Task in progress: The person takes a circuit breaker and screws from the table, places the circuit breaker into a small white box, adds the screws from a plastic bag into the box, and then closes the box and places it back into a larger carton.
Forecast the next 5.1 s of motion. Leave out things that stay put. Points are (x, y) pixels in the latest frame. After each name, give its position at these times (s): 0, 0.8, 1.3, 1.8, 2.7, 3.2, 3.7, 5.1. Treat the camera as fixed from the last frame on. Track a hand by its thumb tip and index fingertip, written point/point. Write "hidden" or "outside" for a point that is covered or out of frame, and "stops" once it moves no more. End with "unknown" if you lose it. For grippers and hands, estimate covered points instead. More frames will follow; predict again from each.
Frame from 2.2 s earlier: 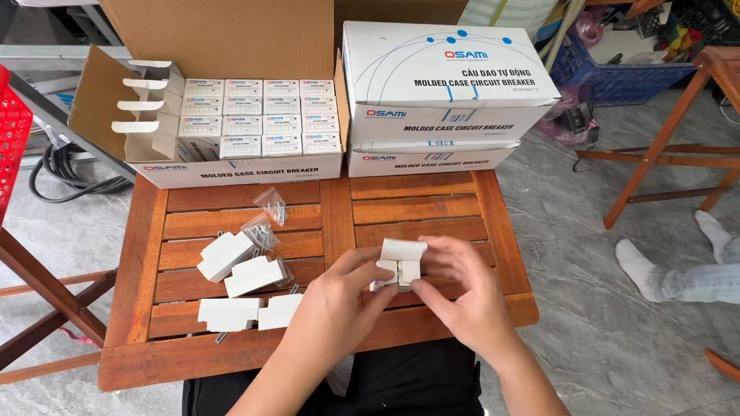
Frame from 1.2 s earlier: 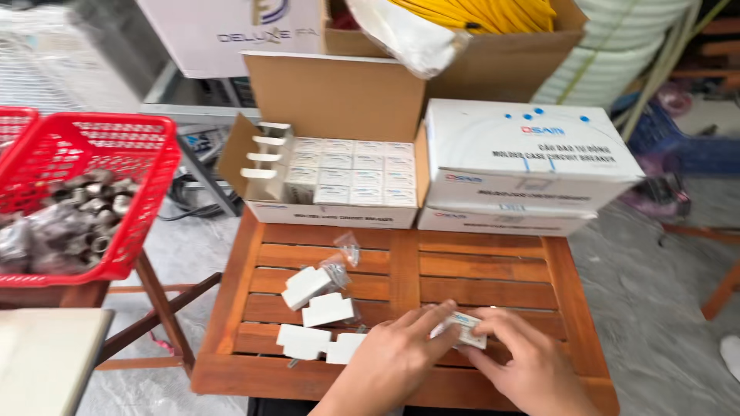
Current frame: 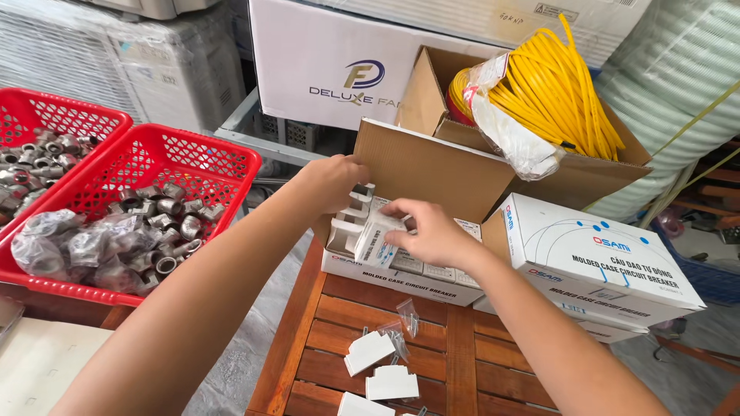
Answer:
small white OSAMI box: (379, 237) (373, 250) (373, 258) stops
small white OSAMI box with flap: (360, 203) (360, 203) (354, 205) (392, 180) outside (568, 383) stops
small white OSAMI box with flap: (364, 190) (363, 190) (361, 192) (413, 169) (502, 331) (507, 355) stops
white circuit breaker: (369, 351) (369, 351) (369, 351) (369, 351) (369, 351) (369, 351) (368, 355) outside
left hand: (339, 191)/(363, 186) (351, 194)/(359, 180) (345, 182)/(355, 190) (391, 138)/(398, 137) (469, 334)/(461, 314) (397, 320)/(388, 324) (383, 374)/(378, 356) outside
right hand: (386, 236)/(380, 216) (384, 259)/(378, 246) (457, 364)/(449, 357) (476, 407)/(468, 391) outside/(604, 402) outside/(627, 403) outside outside

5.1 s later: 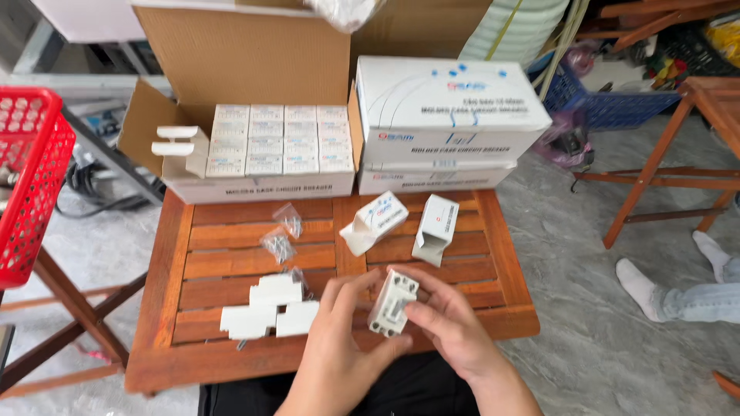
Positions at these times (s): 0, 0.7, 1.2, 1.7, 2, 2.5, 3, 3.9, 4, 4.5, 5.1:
white circuit breaker: (393, 304) (400, 303) (399, 302) (405, 308) (408, 308) (409, 298) (409, 315) (406, 306) (392, 304) (400, 304) (398, 301)
left hand: (407, 340)/(380, 274) (387, 302)/(387, 278) (409, 327)/(401, 264) (386, 315)/(399, 276) (378, 318)/(399, 270) (406, 322)/(396, 269) (414, 335)/(415, 303) (428, 335)/(402, 271) (417, 321)/(399, 276) (387, 302)/(402, 291) (364, 288)/(404, 279)
right hand: (404, 304)/(389, 267) (402, 326)/(392, 286) (410, 313)/(390, 284) (430, 310)/(398, 265) (411, 338)/(405, 267) (403, 335)/(398, 285) (402, 322)/(404, 291) (400, 319)/(409, 280) (395, 313)/(398, 285) (410, 327)/(414, 284) (407, 320)/(405, 277)

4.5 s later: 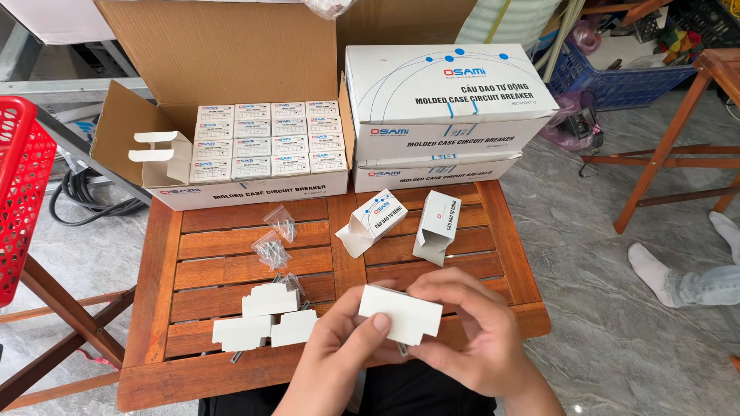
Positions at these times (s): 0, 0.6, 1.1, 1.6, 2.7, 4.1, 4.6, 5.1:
small white OSAMI box with flap: (437, 223) (437, 223) (437, 223) (437, 223) (437, 223) (452, 334) (460, 355) (454, 365)
white circuit breaker: (399, 314) (397, 312) (392, 328) (400, 329) (464, 297) (510, 316) (518, 344) (504, 360)
left hand: (384, 315)/(401, 300) (359, 300)/(402, 288) (372, 308)/(407, 317) (370, 302)/(408, 339) (449, 295)/(482, 321) (447, 354)/(471, 305) (474, 371)/(478, 338) (461, 388)/(471, 358)
right hand: (409, 342)/(412, 295) (405, 335)/(402, 289) (401, 338)/(394, 295) (389, 339)/(391, 300) (452, 319)/(450, 284) (502, 341)/(495, 296) (509, 362)/(489, 324) (503, 398)/(473, 340)

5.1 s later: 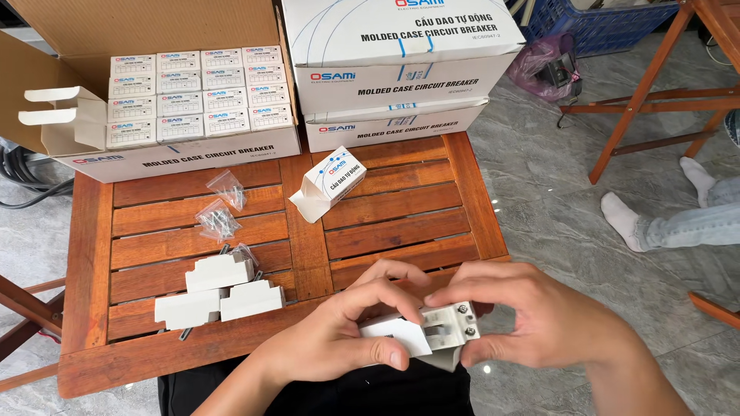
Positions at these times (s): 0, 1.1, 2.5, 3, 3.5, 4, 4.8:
small white OSAMI box with flap: (395, 335) (364, 254) (354, 248) stops
white circuit breaker: (445, 327) (358, 245) stops
small clear bag of screws: (228, 190) (228, 190) (345, 282) (345, 299) (350, 306) (353, 307) (365, 287)
left hand: (404, 358)/(418, 325) (351, 306)/(336, 288) (321, 274)/(307, 258) (322, 298)/(339, 298) (338, 300)/(338, 307) (339, 302)/(335, 300) (343, 300)/(341, 304)
right hand: (454, 362)/(425, 305) (375, 278)/(388, 282) (346, 292)/(350, 283) (347, 303)/(344, 296) (347, 303)/(335, 290) (350, 298)/(341, 294) (352, 287)/(362, 297)

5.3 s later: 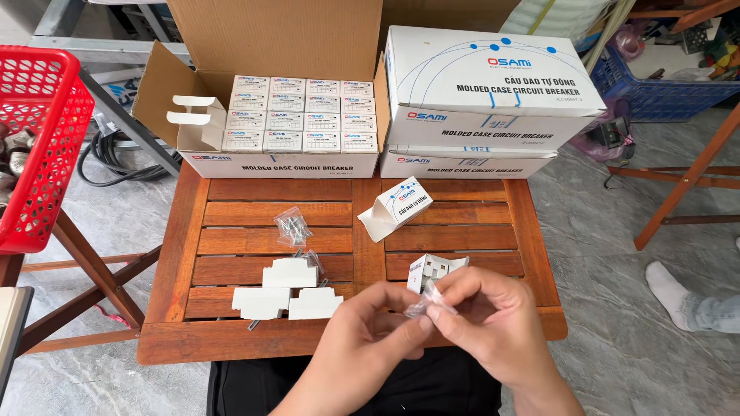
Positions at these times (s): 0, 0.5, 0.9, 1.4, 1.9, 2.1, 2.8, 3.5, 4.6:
small clear bag of screws: (425, 303) (428, 309) (425, 304) (426, 301) (421, 293) (425, 295) (432, 338) (454, 338) (443, 343)
left hand: (429, 318)/(427, 311) (431, 317)/(423, 317) (416, 298)/(413, 310) (414, 298)/(415, 306) (418, 318)/(411, 300) (408, 305)/(411, 289) (427, 348)/(413, 344) (446, 345)/(442, 343) (450, 343)/(441, 348)
right hand: (426, 309)/(444, 313) (441, 299)/(442, 302) (435, 285)/(437, 293) (432, 290)/(434, 292) (431, 285)/(432, 282) (429, 297)/(434, 294) (438, 355)/(429, 333) (444, 339)/(438, 341) (446, 334)/(441, 334)

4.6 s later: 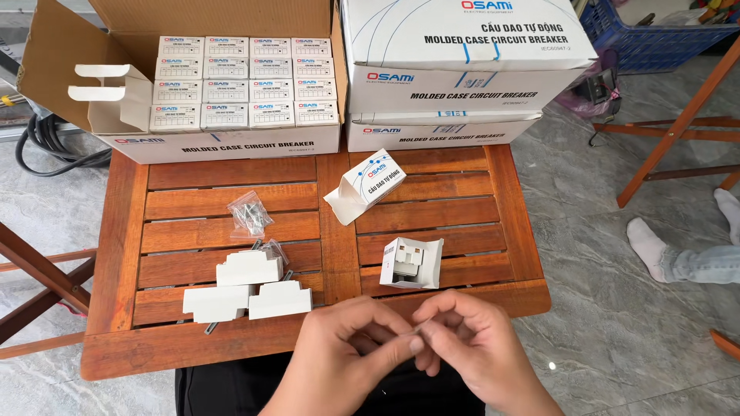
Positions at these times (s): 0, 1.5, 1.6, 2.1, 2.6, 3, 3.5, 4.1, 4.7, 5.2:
small white OSAMI box with flap: (410, 263) (396, 254) (396, 254) (399, 252) (418, 262) (412, 272) (411, 276) (417, 283) outside (82, 27)
small clear bag of screws: (416, 335) (401, 273) (402, 272) hidden hidden hidden hidden hidden hidden hidden
left hand: (422, 338)/(412, 345) (387, 277)/(390, 284) (389, 276)/(390, 285) (401, 279)/(394, 285) (430, 284)/(424, 243) (417, 287)/(412, 248) (430, 286)/(409, 261) (428, 293)/(408, 257) (234, 192)/(201, 156) (251, 226)/(241, 201)
right hand: (421, 323)/(416, 321) (428, 274)/(436, 289) (434, 270)/(438, 287) (407, 268)/(419, 266) (438, 273)/(430, 239) (417, 273)/(405, 242) (428, 275)/(409, 246) (417, 255)/(409, 240) (118, 7)/outside (96, 28)/(87, 8)

